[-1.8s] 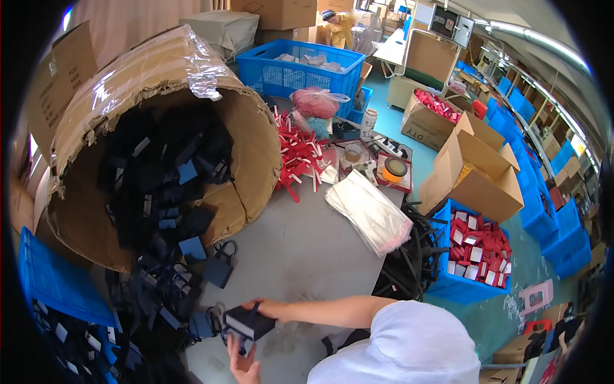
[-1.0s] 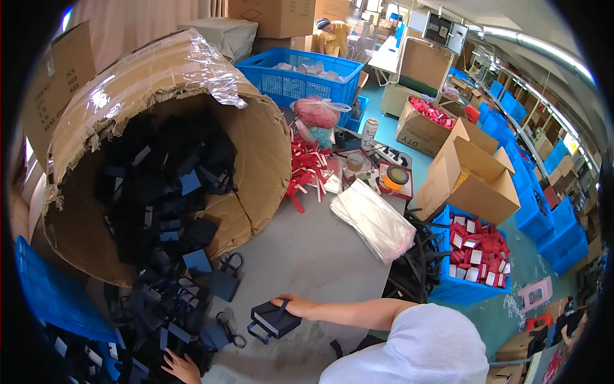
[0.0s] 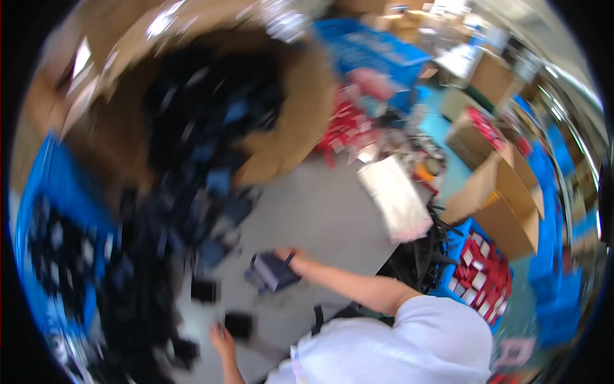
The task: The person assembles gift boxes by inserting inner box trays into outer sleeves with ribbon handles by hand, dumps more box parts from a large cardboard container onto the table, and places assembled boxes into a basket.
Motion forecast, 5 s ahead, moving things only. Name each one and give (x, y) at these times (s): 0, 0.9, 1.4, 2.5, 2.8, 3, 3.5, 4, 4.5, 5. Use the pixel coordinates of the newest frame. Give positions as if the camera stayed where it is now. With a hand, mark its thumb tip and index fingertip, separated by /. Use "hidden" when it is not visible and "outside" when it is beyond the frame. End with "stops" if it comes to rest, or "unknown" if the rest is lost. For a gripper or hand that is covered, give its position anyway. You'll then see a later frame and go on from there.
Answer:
navy box sleeve with ribbon handles: (275, 271) (282, 275) (275, 289) hidden hidden hidden hidden hidden hidden hidden
black inner box tray: (239, 325) (233, 324) (252, 311) hidden hidden hidden hidden hidden hidden hidden
navy box sleeve with ribbon handles: (212, 252) (212, 252) (212, 252) (222, 291) (253, 323) (257, 316) (257, 300) (266, 258) (276, 251) (271, 266)
black inner box tray: (203, 290) (203, 290) (203, 290) (203, 290) (203, 290) (203, 290) (203, 290) (203, 290) (205, 292) (245, 286)
left hand: (226, 329)/(220, 322) (246, 319)/(216, 325) (266, 325)/(237, 296) (241, 346)/(241, 336) (245, 323)/(251, 302) (256, 315)/(244, 289) (275, 305)/(237, 284) (244, 305)/(233, 287) (217, 298)/(191, 284) (260, 303)/(235, 267)
right hand: (279, 249)/(279, 256) (280, 256)/(280, 261) (265, 272)/(270, 271) (244, 287)/(215, 274) (274, 304)/(250, 325) (270, 290)/(243, 294) (238, 266)/(240, 263) (265, 239)/(264, 245) (275, 234)/(275, 238) (263, 250)/(267, 246)

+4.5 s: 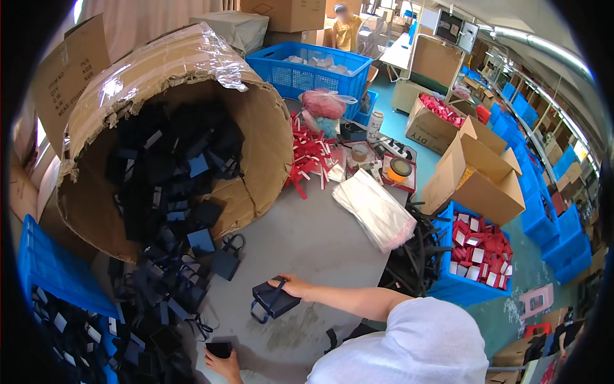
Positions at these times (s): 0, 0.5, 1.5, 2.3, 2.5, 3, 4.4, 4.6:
navy box sleeve with ribbon handles: (276, 297) (278, 314) (274, 353) hidden hidden hidden hidden hidden
black inner box tray: (220, 350) (259, 339) hidden hidden hidden hidden hidden hidden
left hand: (233, 353)/(204, 346) (278, 350)/(243, 324) (257, 355)/(238, 341) outside/(284, 383) stops
right hand: (271, 280)/(271, 283) (265, 301)/(267, 295) (260, 345)/(260, 334) (330, 352)/(297, 359) (469, 334)/(412, 363) unknown

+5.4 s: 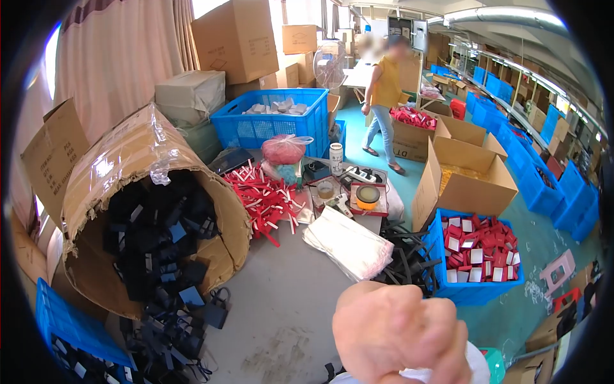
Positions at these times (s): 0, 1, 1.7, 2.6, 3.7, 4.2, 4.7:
large round cardboard container: (155, 216) (154, 215) (157, 227) (173, 244) stops
navy box sleeve with ribbon handles: hidden hidden hidden hidden hidden (251, 373) (262, 379)

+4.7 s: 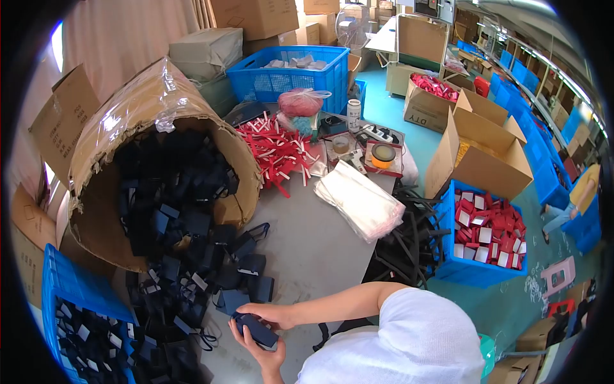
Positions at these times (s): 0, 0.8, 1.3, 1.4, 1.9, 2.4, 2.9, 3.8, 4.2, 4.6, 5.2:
navy box sleeve with ribbon handles: (257, 331) (246, 338) (237, 334) (239, 330) (248, 322) (258, 320) (253, 328) (262, 349) (257, 340) (258, 342) outside
black inner box tray: hidden outside outside outside outside outside outside (261, 379) (247, 365) (257, 367) hidden
left hand: (277, 339)/(241, 326) (276, 333)/(218, 342) (252, 371)/(219, 380) (242, 383)/outside (252, 380)/outside outside outside outside/(242, 379) (270, 368)/(265, 369) outside/(255, 380) outside
right hand: (243, 312)/(241, 317) (232, 321)/(224, 320) (221, 325)/(225, 328) (221, 320)/(226, 320) (231, 312)/(235, 314) (239, 311)/(243, 310) (234, 316)/(238, 321) (243, 345)/(247, 343) (238, 334)/(244, 339) (238, 339)/(245, 341) (262, 357)/(243, 355)

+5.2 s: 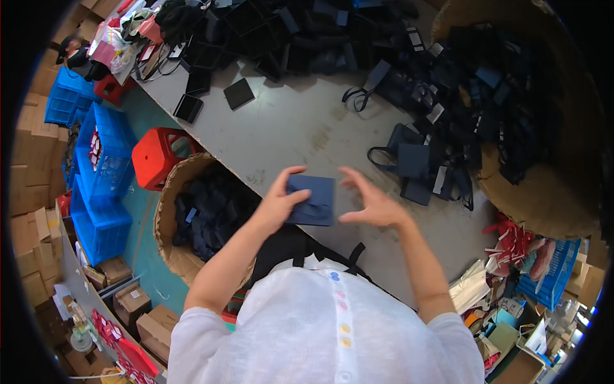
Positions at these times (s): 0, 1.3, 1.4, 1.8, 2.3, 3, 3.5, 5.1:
navy box sleeve with ribbon handles: (413, 160) (346, 174) (363, 166) (394, 168) (394, 165) (367, 184) (339, 197) hidden
black inner box tray: (188, 108) (188, 108) (188, 108) (197, 111) (267, 173) (290, 169) (276, 225) hidden
left hand: (309, 194)/(304, 168) (320, 191)/(294, 137) (292, 167)/(278, 123) (208, 118)/(188, 109) (263, 185)/(259, 161) (294, 190)/(276, 151) (283, 247)/(267, 205) (246, 307)/(245, 306)
right hand: (357, 194)/(358, 164) (331, 137)/(321, 149) (345, 133)/(333, 143) (367, 133)/(357, 139) (364, 146)/(355, 154) (364, 157)/(362, 163) (320, 183)/(318, 192) (238, 241)/(224, 230)

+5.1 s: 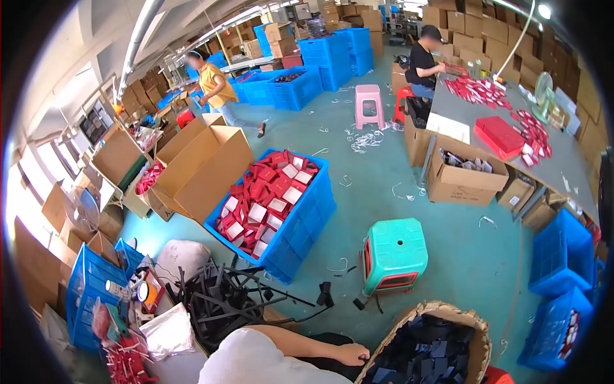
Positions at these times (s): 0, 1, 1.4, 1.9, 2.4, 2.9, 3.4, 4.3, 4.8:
left hand: (364, 364)/(369, 358) outside outside outside outside outside outside outside outside
right hand: (391, 383)/outside outside outside outside outside outside outside outside outside

